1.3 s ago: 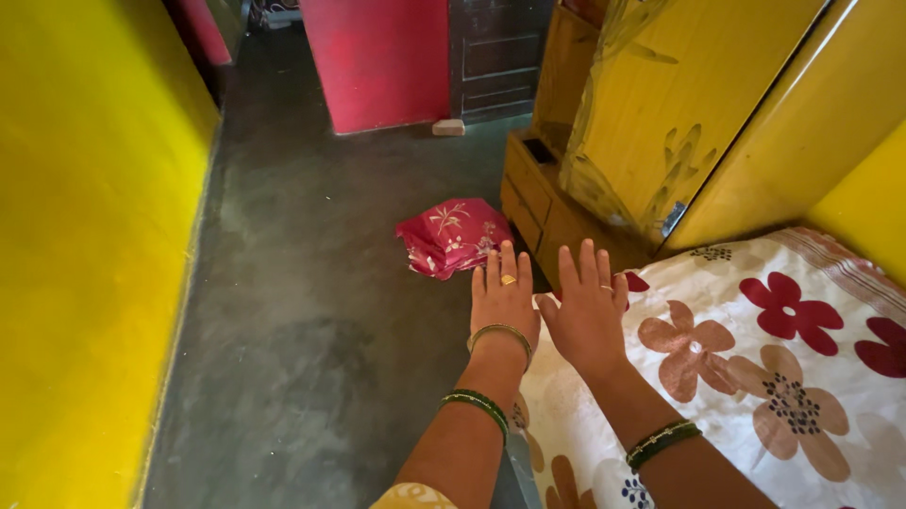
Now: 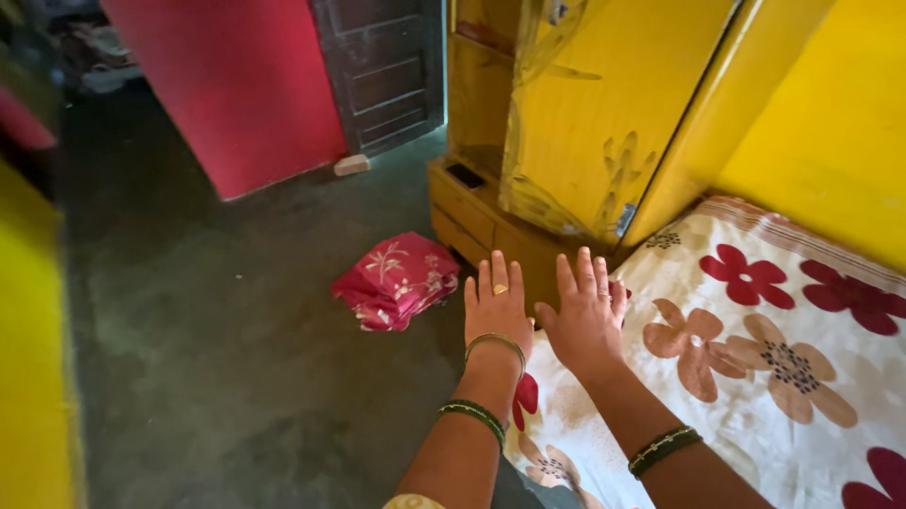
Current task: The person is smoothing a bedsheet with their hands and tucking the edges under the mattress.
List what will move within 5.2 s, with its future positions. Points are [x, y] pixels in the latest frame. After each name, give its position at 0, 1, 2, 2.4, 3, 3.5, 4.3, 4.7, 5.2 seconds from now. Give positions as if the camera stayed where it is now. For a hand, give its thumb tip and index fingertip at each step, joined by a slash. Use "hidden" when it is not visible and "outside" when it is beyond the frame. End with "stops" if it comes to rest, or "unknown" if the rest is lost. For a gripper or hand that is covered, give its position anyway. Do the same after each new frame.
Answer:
white floral bedsheet: [736, 346] [736, 346] [736, 346] [736, 346] [736, 346] [736, 346] [693, 378] [679, 365] [707, 386]
left hand: [529, 317]/[512, 260] [542, 306]/[529, 249] [559, 301]/[557, 249] [545, 300]/[548, 257] [511, 345]/[517, 311] [491, 378]/[495, 345] [458, 401]/[449, 393] [432, 387]/[427, 385] [520, 331]/[513, 312]
right hand: [539, 310]/[565, 257] [553, 294]/[582, 245] [569, 296]/[608, 259] [555, 299]/[596, 267] [508, 339]/[535, 309] [492, 376]/[514, 349] [468, 424]/[472, 420] [449, 414]/[460, 419] [525, 330]/[553, 316]

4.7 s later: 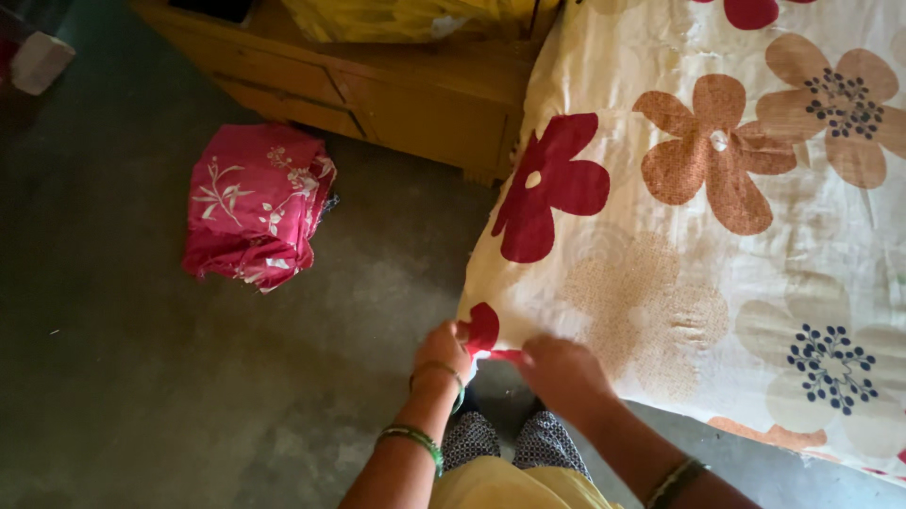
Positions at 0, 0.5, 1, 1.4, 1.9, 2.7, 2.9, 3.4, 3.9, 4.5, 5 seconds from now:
white floral bedsheet: [733, 158] [741, 151] [732, 162] [730, 164] [760, 155] [736, 191] [734, 198] [746, 168] [782, 142] [791, 49] [787, 1]
left hand: [472, 334]/[460, 330] [569, 208]/[539, 181] [524, 216]/[515, 217] [608, 189]/[596, 147] [607, 174]/[581, 131] [510, 275]/[508, 288] [498, 279]/[491, 288] [599, 168]/[572, 161] [621, 153]/[594, 147] [668, 24]/outside outside/[601, 10]
right hand: [521, 364]/[534, 361] [577, 204]/[607, 165] [569, 242]/[603, 186] [575, 242]/[602, 197] [588, 246]/[616, 195] [559, 196]/[596, 190] [562, 194]/[575, 205] [618, 120]/[651, 105] [630, 109]/[634, 125] [682, 15]/outside outside

